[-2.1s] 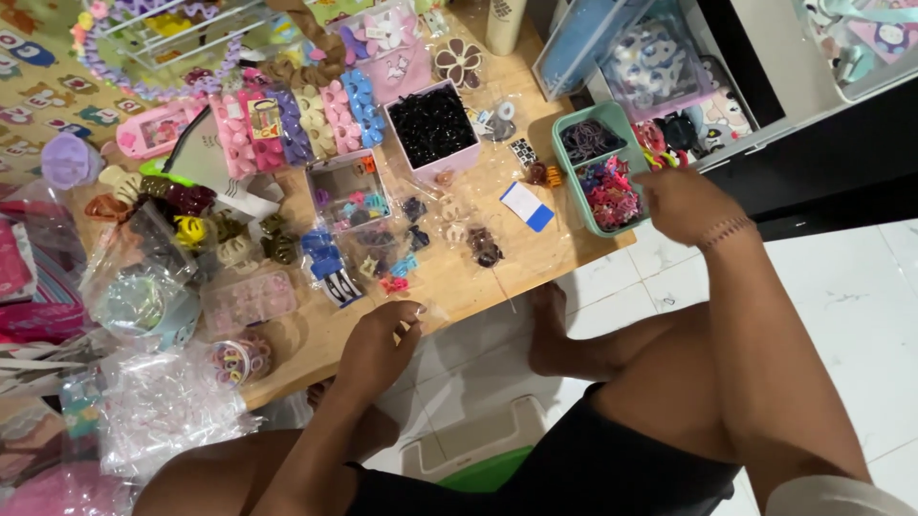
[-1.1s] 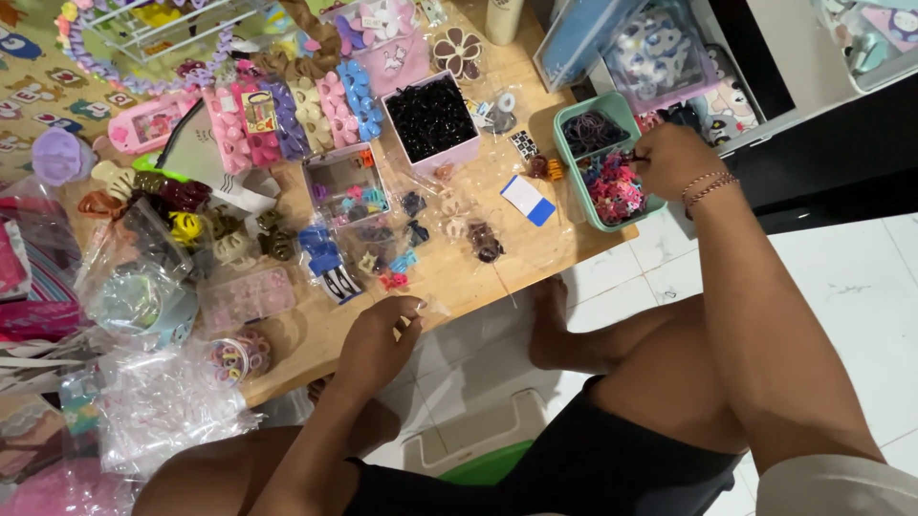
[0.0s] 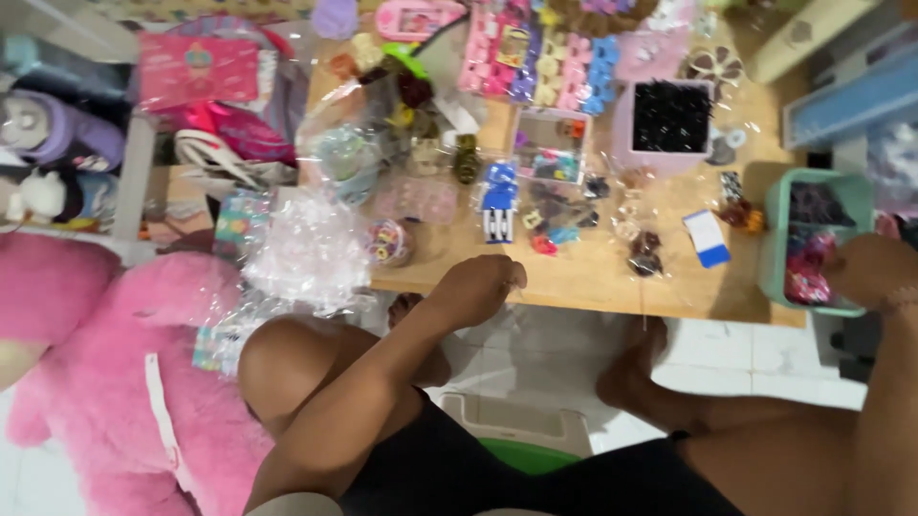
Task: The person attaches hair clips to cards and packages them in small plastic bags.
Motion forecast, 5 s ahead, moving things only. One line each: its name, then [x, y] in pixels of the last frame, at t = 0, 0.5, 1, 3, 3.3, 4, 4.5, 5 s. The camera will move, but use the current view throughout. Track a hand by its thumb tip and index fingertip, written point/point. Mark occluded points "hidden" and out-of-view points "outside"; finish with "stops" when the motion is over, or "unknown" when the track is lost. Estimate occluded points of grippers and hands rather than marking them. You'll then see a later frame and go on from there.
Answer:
small clear plastic bag: [516, 291] [332, 179] hidden hidden hidden hidden hidden hidden
left hand: [502, 280]/[519, 286] [346, 201]/[347, 198] [314, 191]/[278, 160] [594, 466]/[568, 478] [562, 488]/[543, 498] [532, 491]/[519, 463] unknown

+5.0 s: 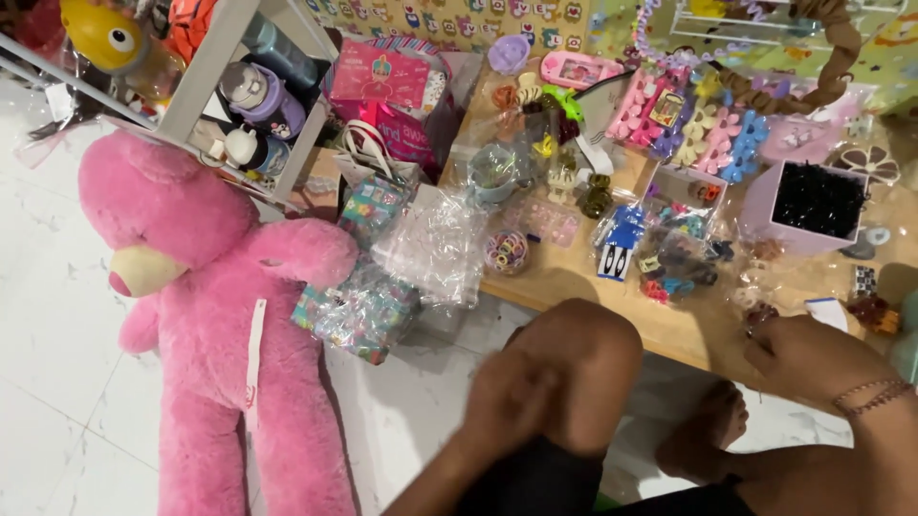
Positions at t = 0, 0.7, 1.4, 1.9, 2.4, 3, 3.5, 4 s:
stack of blue and white cards: hidden hidden hidden hidden hidden [416, 103] [614, 218] [693, 316]
large clear plastic bag: [498, 146] [494, 138] [450, 111] [520, 157] stops
left hand: [532, 351]/[555, 390] [545, 189]/[526, 135] [447, 103]/[450, 98] [526, 158]/[517, 162] [460, 172]/[474, 121] [432, 112]/[399, 89] [606, 241]/[629, 185] [704, 360]/[718, 294]
right hand: [747, 341]/[783, 368] [752, 335]/[780, 359] [741, 319]/[757, 340] [728, 314]/[745, 334] [794, 338]/[805, 359] [828, 345]/[837, 364] [753, 322]/[755, 295] [709, 366]/[728, 298]

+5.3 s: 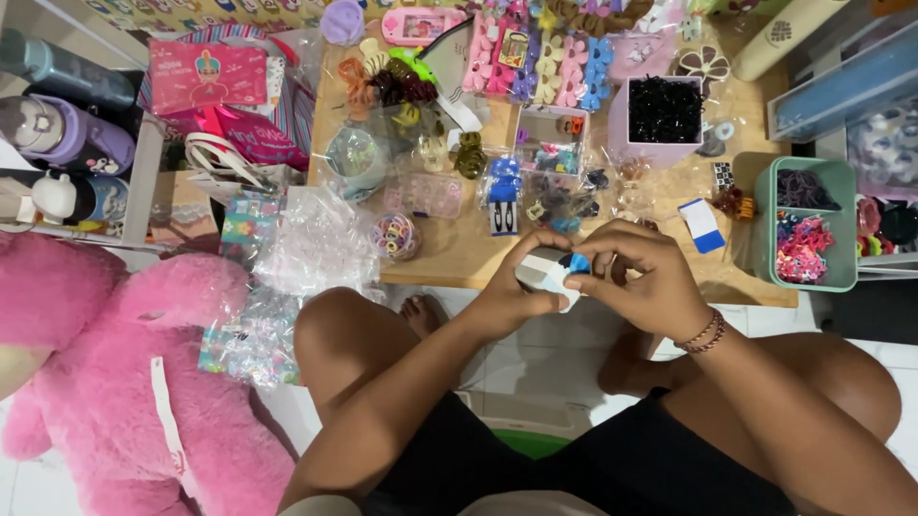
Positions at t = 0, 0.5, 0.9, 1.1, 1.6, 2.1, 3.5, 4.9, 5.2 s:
stack of blue and white cards: [551, 274] [554, 276] [554, 277] [566, 281] [561, 261] [559, 269] [548, 266] [562, 270] [574, 274]
left hand: [566, 304]/[567, 249] [567, 303]/[573, 255] [574, 305]/[575, 259] [567, 292]/[583, 249] [580, 289]/[574, 224] [577, 292]/[578, 236] [576, 300]/[567, 239] [562, 306]/[566, 199] [581, 304]/[584, 237]
right hand: [571, 279]/[574, 251] [573, 280]/[585, 267] [576, 279]/[587, 272] [588, 274]/[593, 261] [581, 291]/[583, 229] [590, 282]/[587, 232] [582, 280]/[577, 255] [576, 286]/[578, 247] [562, 308]/[580, 240]

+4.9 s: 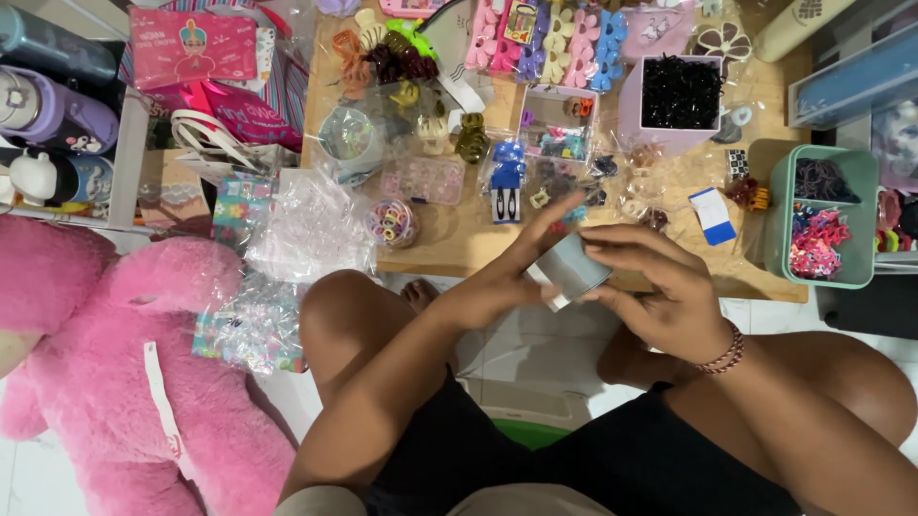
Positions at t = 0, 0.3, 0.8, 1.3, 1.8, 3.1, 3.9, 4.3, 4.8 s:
stack of blue and white cards: [569, 269] [582, 273] [590, 264] [587, 267] [574, 254] [586, 272] [574, 243] [579, 251] [598, 256]
left hand: [568, 308]/[575, 193] [588, 305]/[593, 233] [588, 260]/[585, 267] [582, 267]/[589, 257] [579, 242]/[578, 219] [581, 253]/[606, 226] [545, 210]/[602, 239] [543, 210]/[605, 254] [580, 258]/[582, 226]
right hand: [584, 288]/[588, 247] [568, 310]/[590, 239] [575, 287]/[579, 231] [580, 292]/[578, 232] [575, 273]/[583, 219] [604, 267]/[598, 242] [592, 278]/[607, 224] [597, 264]/[606, 219] [627, 235]/[613, 221]

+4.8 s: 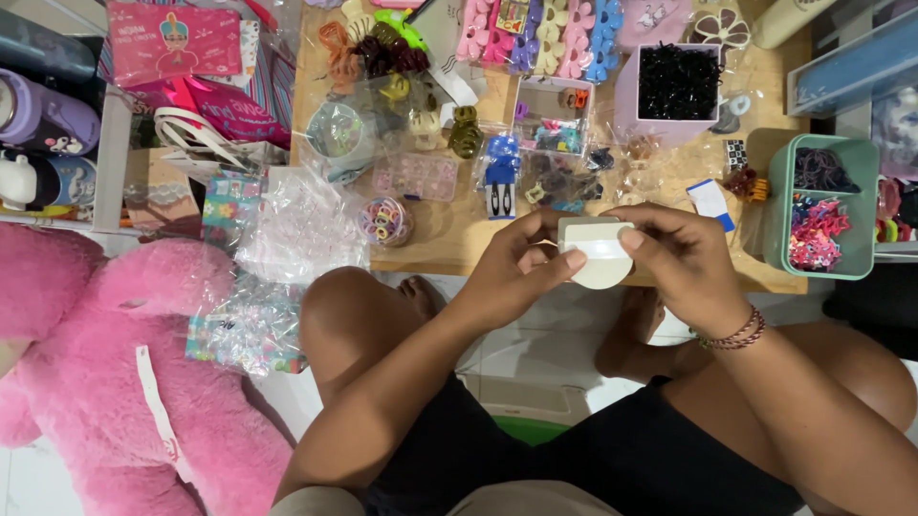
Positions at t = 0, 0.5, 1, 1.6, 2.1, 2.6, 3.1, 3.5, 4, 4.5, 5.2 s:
stack of blue and white cards: [595, 251] [575, 243] [583, 252] [586, 263] [586, 247] [578, 237] [555, 241] [554, 287] [533, 273] [512, 256] [541, 265]
left hand: [577, 253]/[579, 220] [551, 231]/[583, 206] [574, 264]/[585, 204] [576, 265]/[594, 229] [570, 253]/[584, 216] [554, 235]/[580, 198] [565, 257]/[562, 222] [557, 284]/[562, 237] [525, 256]/[538, 233] [469, 214]/[487, 211] [531, 261]/[531, 231]
right hand: [624, 228]/[610, 214] [613, 252]/[617, 221] [613, 271]/[624, 246] [619, 280]/[625, 275] [613, 281]/[633, 243] [582, 290]/[575, 290] [553, 319]/[553, 307] [537, 330]/[536, 237] [517, 296]/[519, 248] [516, 281]/[509, 232] [589, 275]/[589, 238]

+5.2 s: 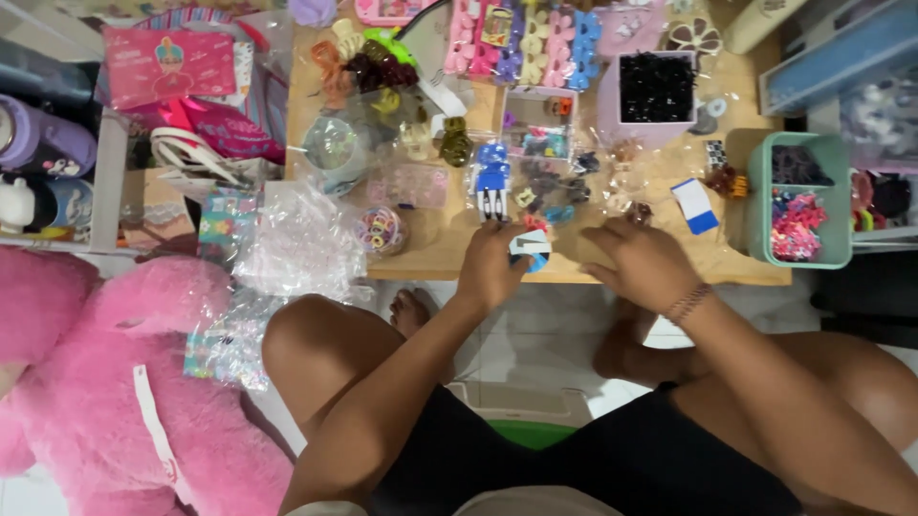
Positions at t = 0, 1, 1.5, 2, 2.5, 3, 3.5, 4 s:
blue and white display card: [529, 242] [551, 223] [604, 244] [589, 233] [574, 232] [584, 234] [564, 230] [542, 236]
left hand: [530, 261]/[529, 231] [553, 221]/[539, 220] [609, 247]/[607, 243] [575, 224]/[583, 233] [570, 237]/[572, 224] [580, 239]/[583, 234] [563, 234]/[558, 233] [555, 245]/[539, 239]
right hand: [587, 272]/[586, 236] [576, 268]/[582, 232] [687, 238]/[682, 212] [777, 248]/[806, 241] [821, 226]/[793, 231] [805, 221]/[800, 231] [792, 230]/[801, 227] [564, 250]/[563, 230]

